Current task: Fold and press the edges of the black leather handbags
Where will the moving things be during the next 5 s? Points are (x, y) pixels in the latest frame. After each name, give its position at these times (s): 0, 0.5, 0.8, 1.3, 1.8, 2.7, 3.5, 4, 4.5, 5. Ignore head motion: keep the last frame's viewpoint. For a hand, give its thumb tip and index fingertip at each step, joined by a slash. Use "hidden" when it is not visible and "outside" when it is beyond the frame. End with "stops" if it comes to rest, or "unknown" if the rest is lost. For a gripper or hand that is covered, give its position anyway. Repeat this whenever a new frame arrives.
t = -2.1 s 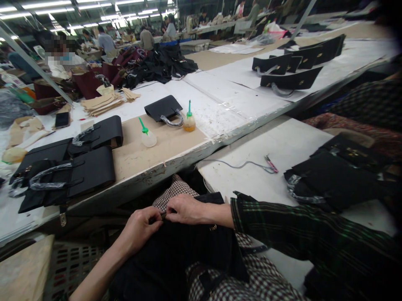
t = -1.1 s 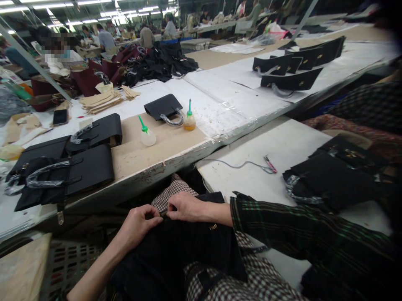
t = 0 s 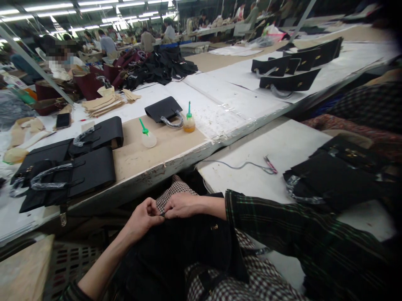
black leather handbag with plastic-wrapped handles: (181, 247) (180, 251) (180, 250) (181, 248) (185, 244) (184, 239) (185, 239) (184, 240) stops
left hand: (164, 220)/(157, 212) (160, 235)/(166, 223) (164, 228)/(166, 226) (164, 222)/(167, 228) (160, 228)/(167, 217) (164, 223)/(170, 215) (167, 223)/(173, 216) (165, 223)/(170, 216) (165, 223)/(170, 215) (163, 224)/(165, 219)
right hand: (169, 217)/(173, 220) (175, 219)/(174, 222) (174, 218)/(173, 222) (174, 217)/(173, 221) (192, 208)/(185, 210) (180, 207)/(178, 206) (182, 205)/(181, 206) (179, 206)/(175, 208) (176, 209)/(178, 212) (174, 214)/(171, 215)

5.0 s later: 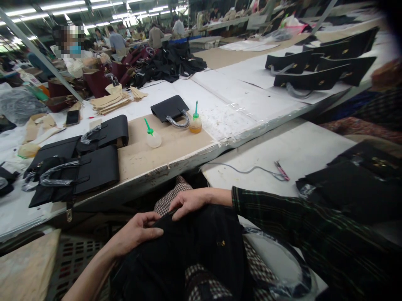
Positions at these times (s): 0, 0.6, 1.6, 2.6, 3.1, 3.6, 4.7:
black leather handbag with plastic-wrapped handles: (183, 251) (185, 256) (180, 244) (204, 238) (201, 238) (203, 241) (201, 243)
left hand: (164, 231)/(167, 225) (165, 223)/(158, 235) (153, 216)/(156, 205) (194, 202)/(194, 205) (191, 203)/(192, 207) (192, 206)/(193, 209) (189, 221)/(191, 220)
right hand: (175, 221)/(173, 221) (169, 223)/(172, 225) (181, 204)/(185, 207) (196, 195)/(199, 202) (193, 196)/(196, 201) (195, 198)/(197, 203) (189, 196)/(190, 201)

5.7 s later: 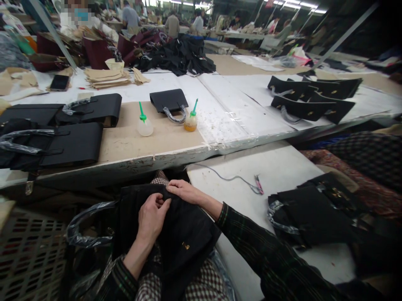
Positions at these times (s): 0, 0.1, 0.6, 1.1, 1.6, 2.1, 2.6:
left hand: (169, 199)/(164, 199) (168, 199)/(166, 199) (166, 200)/(167, 204) (166, 203)/(165, 204) (167, 203)/(166, 205) (165, 204)/(165, 209) (165, 207)/(167, 207)

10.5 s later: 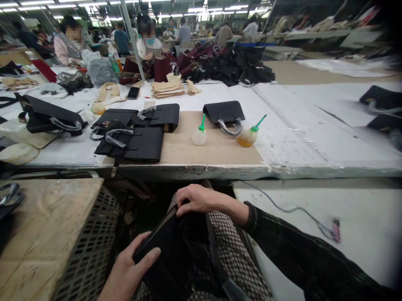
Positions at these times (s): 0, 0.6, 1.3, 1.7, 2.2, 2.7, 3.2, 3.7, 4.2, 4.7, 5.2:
black leather handbag with plastic-wrapped handles: (176, 258) (175, 255) (178, 260) (181, 263) (176, 266) (183, 264) (185, 263) (188, 260) (208, 262) (220, 263) (222, 254)
left hand: (158, 249)/(157, 236) (154, 240)/(156, 239) (157, 242)/(152, 248) (171, 223)/(168, 237) (149, 252)/(155, 260) (170, 230)/(171, 230) (169, 226)/(165, 238) (183, 214)/(184, 216) (193, 217)/(189, 221) (206, 231)/(208, 222) (207, 226)/(200, 228)
right hand: (178, 216)/(181, 212) (181, 212)/(184, 211) (180, 214)/(178, 206) (179, 215)/(174, 213) (179, 218)/(174, 216) (180, 217)/(176, 215) (180, 218)/(176, 216) (203, 206)/(195, 194) (272, 260)/(260, 216) (260, 250)/(243, 219) (245, 238)/(239, 224)

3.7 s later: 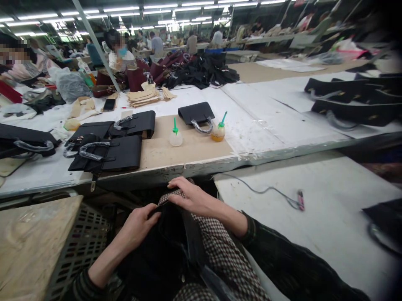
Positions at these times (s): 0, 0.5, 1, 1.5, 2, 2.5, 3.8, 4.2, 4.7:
black leather handbag with plastic-wrapped handles: (165, 251) (180, 248) (193, 247) (193, 239) (192, 238) (193, 240) (198, 236) stops
left hand: (161, 212)/(163, 214) (166, 212)/(165, 217) (180, 222)/(183, 214) (182, 218)/(176, 221) (183, 209)/(176, 215) (186, 217)/(179, 221) (195, 207)/(190, 215) (193, 207)/(188, 213) (191, 211)/(186, 215)
right hand: (172, 200)/(167, 190) (231, 232)/(220, 198) (226, 228)/(211, 205) (212, 220)/(208, 210) (210, 213)/(211, 212) (203, 220)/(203, 217) (212, 209)/(207, 210) (213, 210)/(210, 203) (215, 215)/(211, 209)

